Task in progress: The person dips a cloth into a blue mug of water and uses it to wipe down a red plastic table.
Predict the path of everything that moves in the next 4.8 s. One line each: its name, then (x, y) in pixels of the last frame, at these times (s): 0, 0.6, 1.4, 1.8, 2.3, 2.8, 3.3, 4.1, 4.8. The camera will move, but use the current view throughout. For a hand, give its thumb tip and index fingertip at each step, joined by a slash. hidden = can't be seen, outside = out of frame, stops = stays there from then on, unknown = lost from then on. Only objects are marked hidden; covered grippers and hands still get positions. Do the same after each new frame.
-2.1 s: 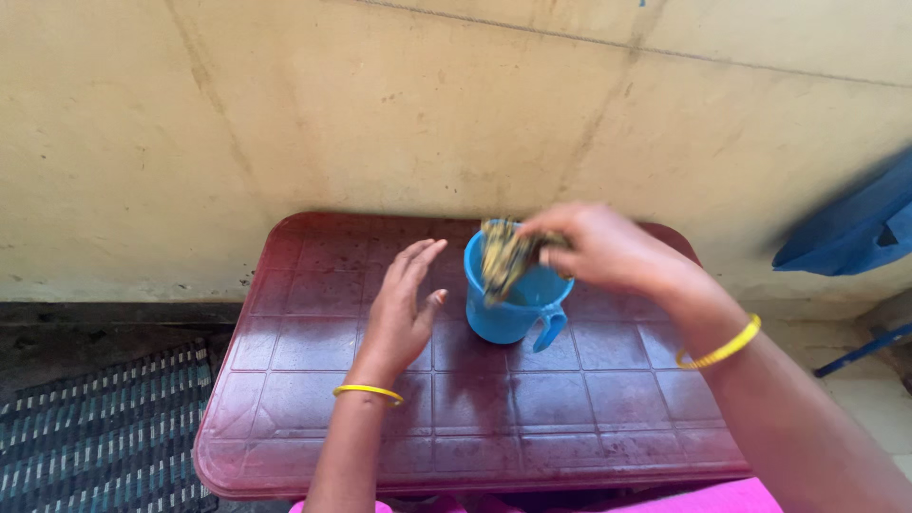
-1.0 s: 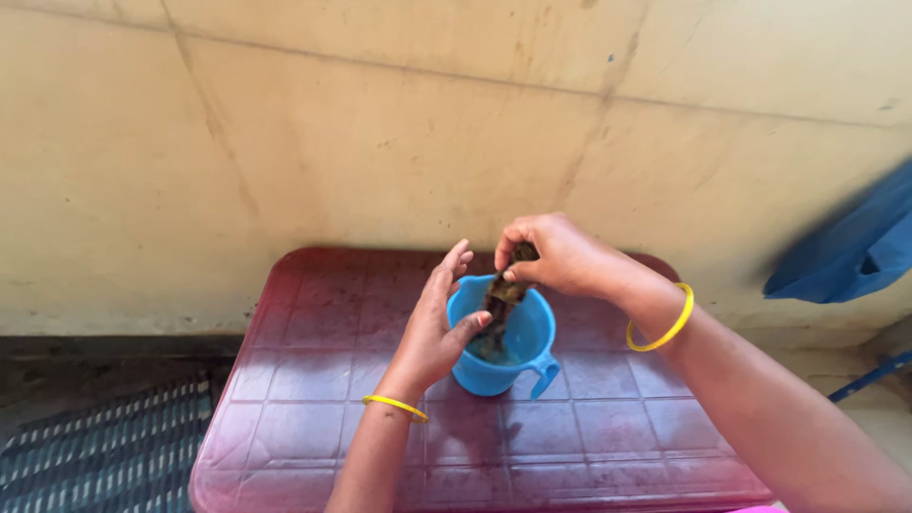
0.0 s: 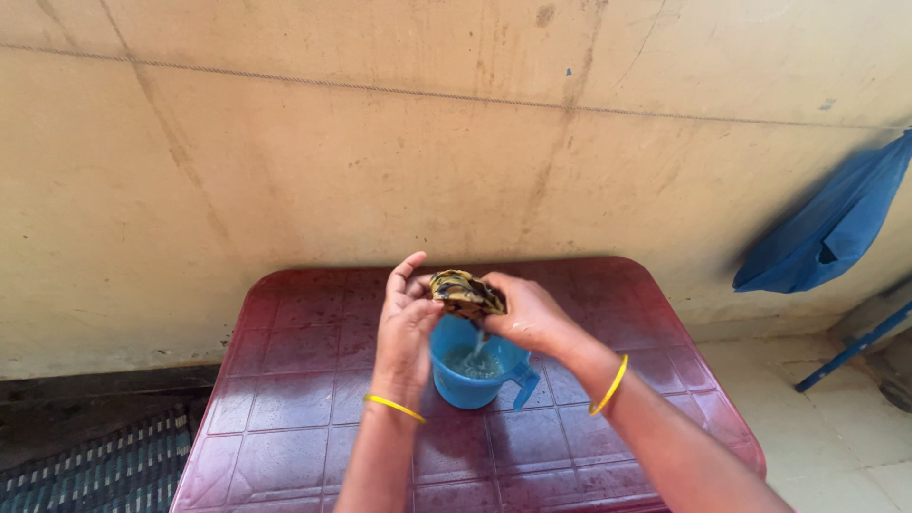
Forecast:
blue plastic mug: (476, 361) (476, 361) (476, 361) (476, 361) (476, 361) (476, 361) (476, 361) (451, 345) (256, 275)
yellow and black patterned cloth: (466, 295) (468, 302) (484, 312) (470, 305) (475, 313) (478, 320) (488, 310) (602, 347) (593, 353)
left hand: (438, 306)/(421, 253) (485, 322)/(470, 277) (466, 331)/(478, 291) (460, 305)/(466, 305) (465, 328)/(467, 315) (457, 328)/(470, 307) (475, 323)/(470, 292) (388, 331)/(386, 337) (207, 277)/(207, 281)
right hand: (481, 321)/(480, 292) (483, 304)/(478, 278) (487, 326)/(483, 331) (476, 333)/(478, 275) (476, 290)/(489, 312) (473, 293)/(481, 331) (497, 286)/(497, 322) (619, 348)/(624, 338) (602, 359)/(604, 343)

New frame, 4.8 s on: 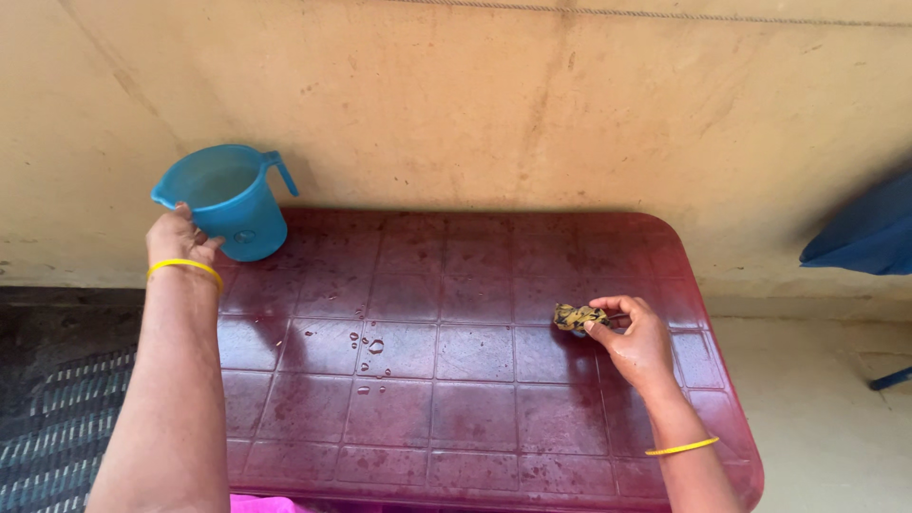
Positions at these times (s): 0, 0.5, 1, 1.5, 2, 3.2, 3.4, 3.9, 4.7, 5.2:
yellow and black patterned cloth: (580, 318) (546, 321) (541, 341) (576, 312) (559, 318) (576, 308) (604, 314) (619, 339) (465, 278) (255, 328)
left hand: (182, 202)/(189, 206) (457, 303)/(454, 281) (528, 312)/(530, 327) (525, 320)/(517, 304) (539, 326)/(542, 326) (468, 293)/(476, 305) (458, 299)/(455, 292) (582, 359)/(571, 330) (456, 303)/(452, 301) (295, 352)/(266, 335)
right hand: (589, 326)/(595, 306) (568, 319)/(564, 311) (569, 350)/(574, 334) (609, 310)/(615, 303) (594, 315)/(597, 308) (659, 293)/(661, 293) (703, 279)/(702, 280) (691, 303)/(687, 294) (650, 298)/(658, 275) (638, 307)/(646, 280)

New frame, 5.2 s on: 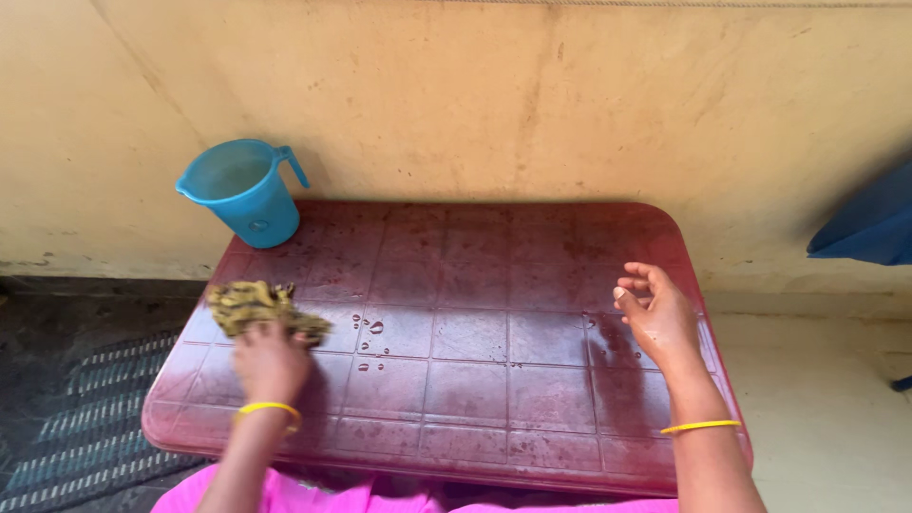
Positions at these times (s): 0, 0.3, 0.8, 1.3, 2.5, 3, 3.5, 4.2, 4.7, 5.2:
yellow and black patterned cloth: (264, 311) (514, 343) (429, 291) (352, 284) (501, 335) (454, 311) (553, 241) (267, 399) (445, 387) (265, 355)
left hand: (300, 334)/(274, 319) (520, 374)/(523, 353) (310, 294)/(303, 268) (250, 272)/(243, 258) (339, 318)/(346, 289) (332, 316)/(340, 294) (330, 302)/(333, 281) (277, 281)/(277, 263) (294, 291)/(297, 276) (273, 272)/(272, 260)
right hand: (620, 292)/(628, 268) (615, 295)/(623, 270) (570, 306)/(571, 280) (316, 314)/(311, 309) (483, 382)/(474, 379) (486, 286)/(485, 259) (481, 255)/(494, 248) (325, 448)/(305, 448) (469, 359)/(461, 362) (283, 386)/(260, 365)

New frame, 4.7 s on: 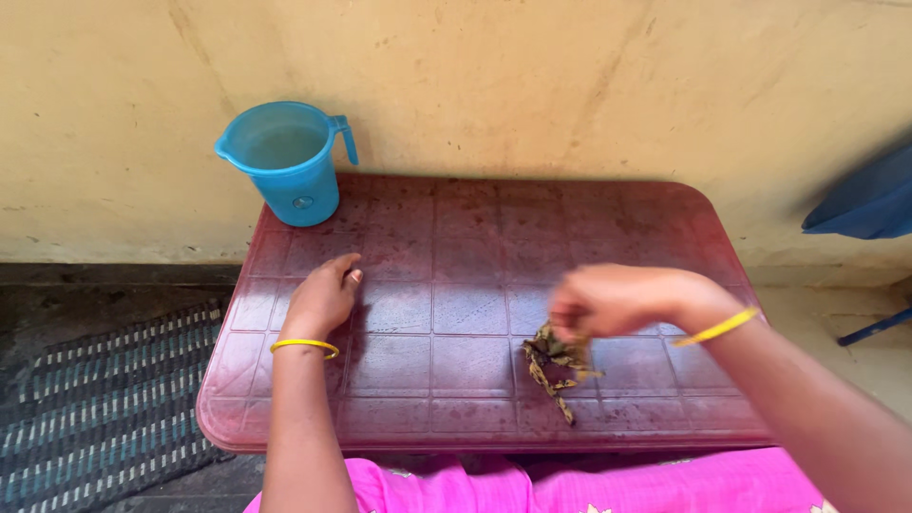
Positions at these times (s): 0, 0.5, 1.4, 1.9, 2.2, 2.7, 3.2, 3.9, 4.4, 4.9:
yellow and black patterned cloth: (557, 363) (347, 342) (705, 272) (521, 282) (375, 320) (648, 391) (666, 301) (746, 327) (436, 342) (631, 234)
left hand: (357, 272)/(354, 256) (336, 251)/(327, 238) (437, 309)/(431, 264) (409, 277)/(402, 242) (347, 252)/(334, 218) (379, 272)/(376, 244) (385, 279)/(385, 258) (382, 282)/(381, 262) (371, 280)/(370, 261) (357, 278)/(354, 258)
right hand: (587, 334)/(577, 337) (371, 373)/(341, 353) (732, 300)/(732, 278) (499, 321)/(502, 288) (337, 378)/(323, 365) (693, 395)/(671, 389) (684, 266)/(653, 250) (759, 365)/(766, 337) (449, 398)/(430, 378) (664, 274)/(663, 252)

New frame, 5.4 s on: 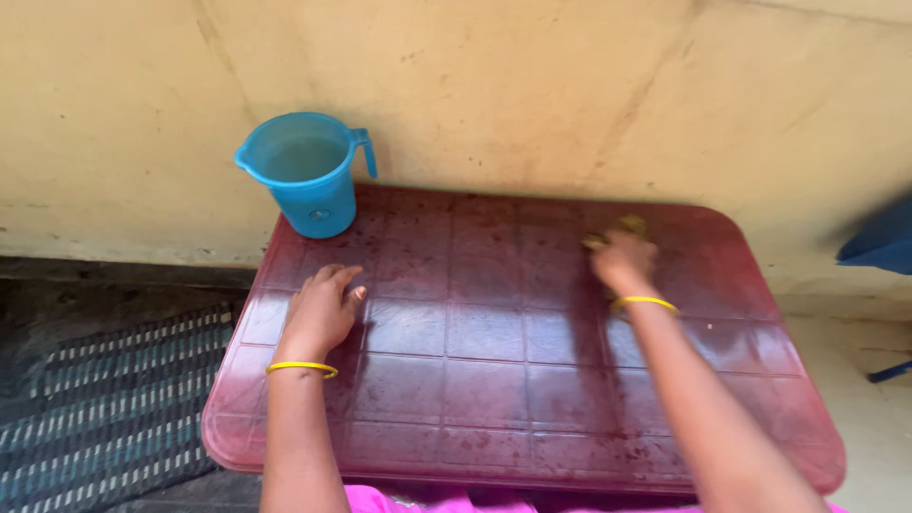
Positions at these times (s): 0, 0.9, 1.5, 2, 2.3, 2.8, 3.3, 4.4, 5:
yellow and black patterned cloth: (617, 235) (504, 430) (487, 363) (528, 279) (685, 263) (677, 319) (287, 328) (380, 397) (616, 416)
left hand: (361, 291)/(356, 268) (329, 276)/(322, 248) (413, 347)/(410, 322) (604, 274)/(565, 251) (758, 298)/(736, 254) (668, 348)/(671, 311) (319, 346)/(290, 326) (362, 448)/(382, 417) (654, 451)/(664, 431)
right hand: (596, 242)/(605, 244) (536, 465)/(525, 473) (626, 335)/(625, 308) (860, 296)/(870, 281) (861, 296)/(864, 283) (858, 293)/(861, 282) (840, 286)/(838, 278) (804, 290)/(802, 281) (775, 291)/(772, 282)

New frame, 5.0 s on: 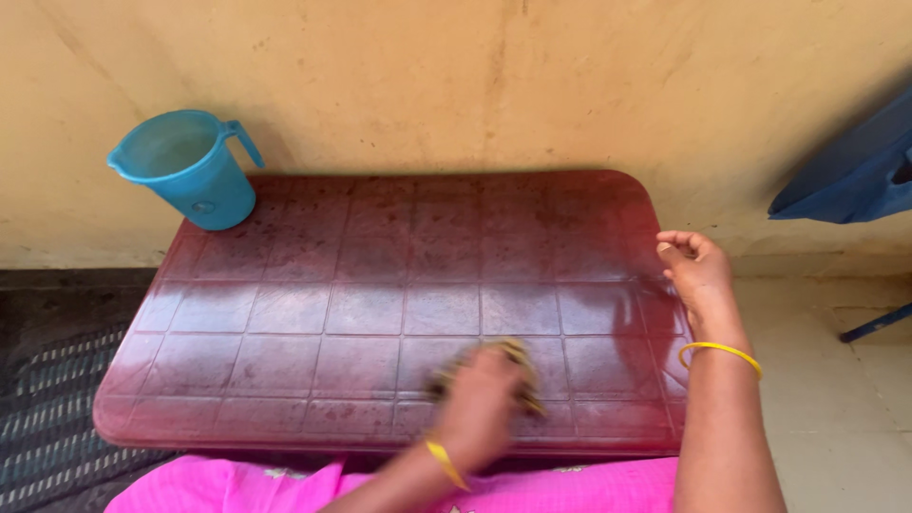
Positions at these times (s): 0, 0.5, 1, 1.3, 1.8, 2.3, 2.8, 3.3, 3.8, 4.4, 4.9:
blue plastic mug: (187, 170) (187, 170) (187, 170) (187, 170) (187, 170) (187, 170) (187, 170) (187, 170) (196, 163) (26, 160) (152, 175)
yellow and black patterned cloth: (487, 375) (475, 286) (404, 290) (276, 313) (508, 178) (656, 273) (437, 331) (438, 296) (537, 258) (193, 255) (402, 368)
left hand: (510, 404)/(522, 386) (388, 271)/(385, 244) (285, 268)/(276, 237) (256, 246)/(249, 226) (317, 285)/(315, 255) (320, 297)/(320, 261) (318, 302)/(321, 265) (190, 213)/(126, 164) (185, 194)/(171, 187) (19, 204)/outside (117, 203)/(94, 185)
right hand: (662, 247)/(661, 238) (631, 248)/(629, 239) (368, 361)/(358, 340) (246, 374)/(223, 363) (490, 194)/(485, 171) (620, 282)/(642, 254) (386, 375)/(392, 353) (489, 247)/(481, 233) (494, 214)/(509, 210) (189, 300)/(159, 288) (427, 392)/(420, 394)

